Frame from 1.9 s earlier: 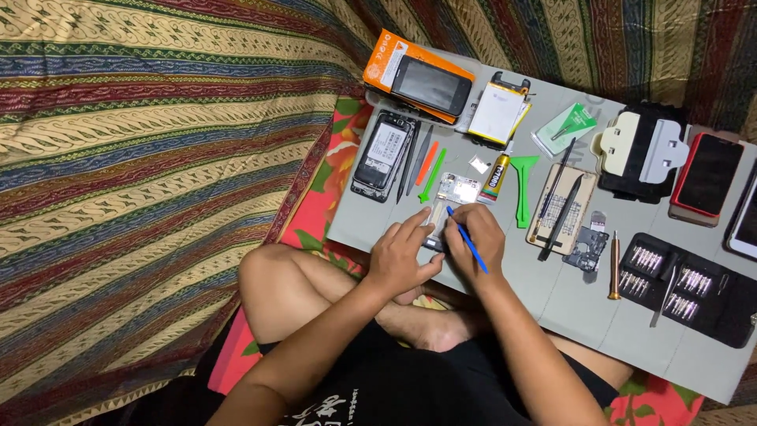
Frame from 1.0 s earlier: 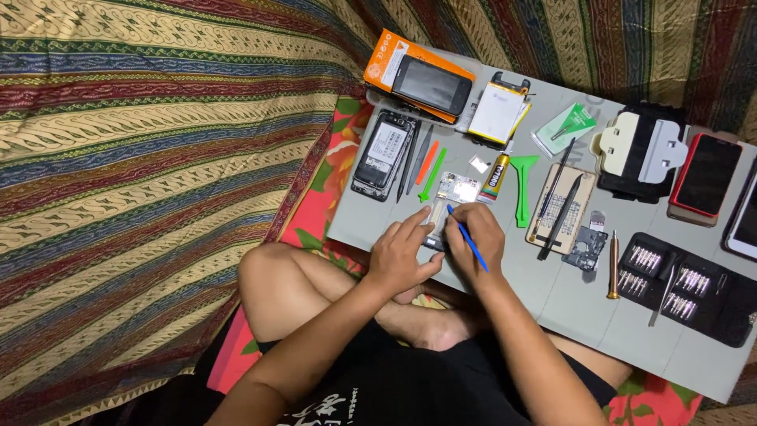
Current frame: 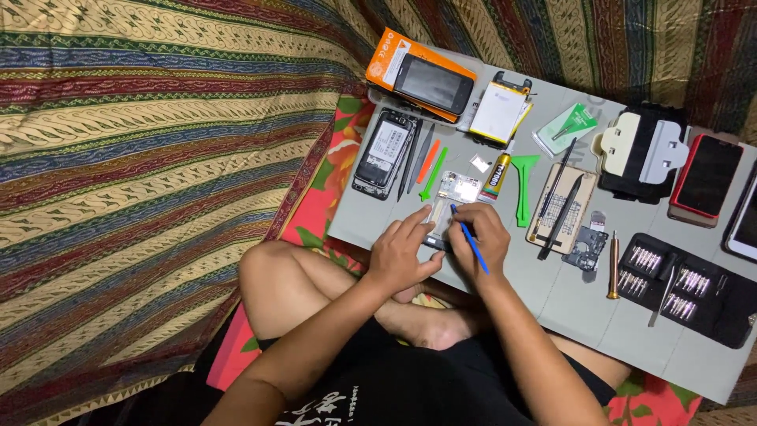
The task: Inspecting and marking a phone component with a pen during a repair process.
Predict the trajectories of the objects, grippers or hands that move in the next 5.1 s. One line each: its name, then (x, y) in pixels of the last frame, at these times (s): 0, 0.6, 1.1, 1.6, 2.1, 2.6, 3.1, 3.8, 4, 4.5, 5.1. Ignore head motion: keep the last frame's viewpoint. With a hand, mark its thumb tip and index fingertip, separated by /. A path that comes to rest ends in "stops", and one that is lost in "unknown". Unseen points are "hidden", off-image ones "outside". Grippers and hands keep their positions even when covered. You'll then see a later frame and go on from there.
blue pen-like pry tool: (471, 240) (467, 237) (466, 237) (466, 236) (465, 237) (466, 237) (464, 237) (465, 237) (478, 262) (504, 245) (484, 242)
right hand: (459, 218)/(455, 221) (455, 218)/(452, 221) (454, 217)/(450, 221) (455, 217)/(451, 220) (453, 217)/(451, 221) (453, 217)/(450, 221) (453, 218)/(449, 223) (453, 219)/(450, 222) (462, 235)/(458, 237) (489, 232)/(491, 228) (504, 211)/(509, 202)

